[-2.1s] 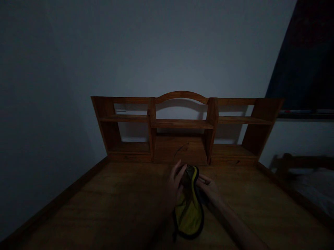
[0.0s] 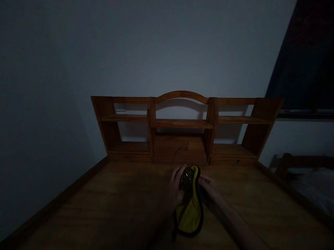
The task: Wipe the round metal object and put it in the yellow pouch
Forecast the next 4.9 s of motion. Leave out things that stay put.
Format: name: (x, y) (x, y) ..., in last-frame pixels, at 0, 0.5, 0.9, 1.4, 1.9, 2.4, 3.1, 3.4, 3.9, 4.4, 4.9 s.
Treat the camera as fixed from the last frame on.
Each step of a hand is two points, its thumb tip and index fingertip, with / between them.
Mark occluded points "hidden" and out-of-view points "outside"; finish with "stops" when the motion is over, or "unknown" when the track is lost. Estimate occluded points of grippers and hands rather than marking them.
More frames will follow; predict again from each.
round shiny metal object: (187, 178) (185, 179) (184, 179) (180, 176) (183, 179) (184, 177) (185, 176) (185, 177) (184, 176) (183, 174) (180, 170)
yellow and grey cloth pouch: (190, 206) (191, 208) (191, 207) (190, 203) (191, 205) (190, 203) (191, 199) (191, 202) (196, 202) (192, 199) (191, 198)
left hand: (185, 184)/(185, 166) (189, 188)/(186, 166) (186, 188)/(181, 164) (187, 186)/(182, 169) (186, 188)/(181, 167) (181, 186)/(183, 166) (187, 186)/(183, 166) (187, 188)/(184, 166) (189, 192)/(192, 170) (189, 187)/(181, 165) (183, 177)/(180, 165)
right hand: (196, 178)/(193, 175) (194, 180)/(191, 174) (193, 179)/(190, 174) (188, 186)/(189, 169) (190, 183)/(189, 172) (191, 184)/(190, 170) (197, 175)/(195, 173) (195, 176)/(194, 173) (198, 178)/(194, 176) (195, 177)/(194, 170) (197, 174)/(195, 168)

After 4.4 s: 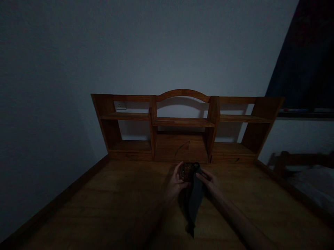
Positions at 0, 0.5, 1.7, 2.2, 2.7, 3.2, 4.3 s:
round shiny metal object: (185, 172) (182, 168) (191, 175) (191, 175) (191, 176) (190, 177) (187, 176)
yellow and grey cloth pouch: (194, 197) (193, 196) (205, 198) stops
left hand: (191, 184)/(183, 163) (185, 174)/(182, 164) (185, 172)/(188, 171) (185, 171)/(188, 170) (186, 173)/(188, 169) (185, 172)/(189, 170) (183, 171)/(186, 171)
right hand: (197, 175)/(196, 168) (199, 172)/(197, 166) (200, 175)/(200, 170) (199, 179)/(198, 168) (198, 181)/(197, 170) (197, 183)/(198, 172) (198, 180)/(197, 171)

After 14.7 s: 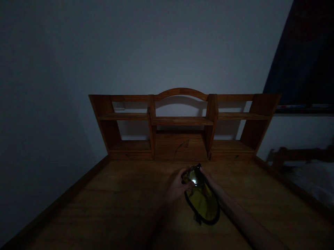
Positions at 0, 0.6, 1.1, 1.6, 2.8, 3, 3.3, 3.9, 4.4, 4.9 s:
round shiny metal object: (194, 176) (193, 172) (196, 174) hidden (189, 168) (189, 169) (188, 171) (191, 175) (186, 175) (187, 178)
right hand: (201, 168)/(194, 172) (203, 167)/(197, 170) (204, 168)/(198, 171) (203, 168)/(201, 171) (203, 169)/(196, 167) (201, 170)/(197, 166) (196, 174)/(195, 167) (201, 175)/(197, 174) (198, 175)/(195, 172) (198, 179)/(192, 172)

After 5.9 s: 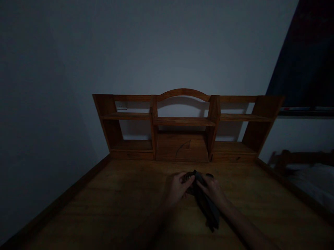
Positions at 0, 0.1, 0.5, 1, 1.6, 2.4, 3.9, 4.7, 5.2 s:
round shiny metal object: (188, 181) (189, 181) (189, 181) (187, 178) (186, 177) (187, 172) hidden hidden (189, 176)
left hand: (193, 177)/(193, 177) (193, 177)/(192, 177) (193, 176)/(192, 177) (190, 172)/(191, 176) (188, 171)/(187, 173) (195, 180)/(189, 168) unknown
right hand: (199, 181)/(195, 175) (199, 181)/(194, 175) (199, 181)/(194, 175) (200, 178)/(195, 174) (197, 176)/(196, 171) (198, 174)/(196, 169) (196, 174)/(194, 172) (199, 174)/(195, 173) (199, 173)/(195, 172)

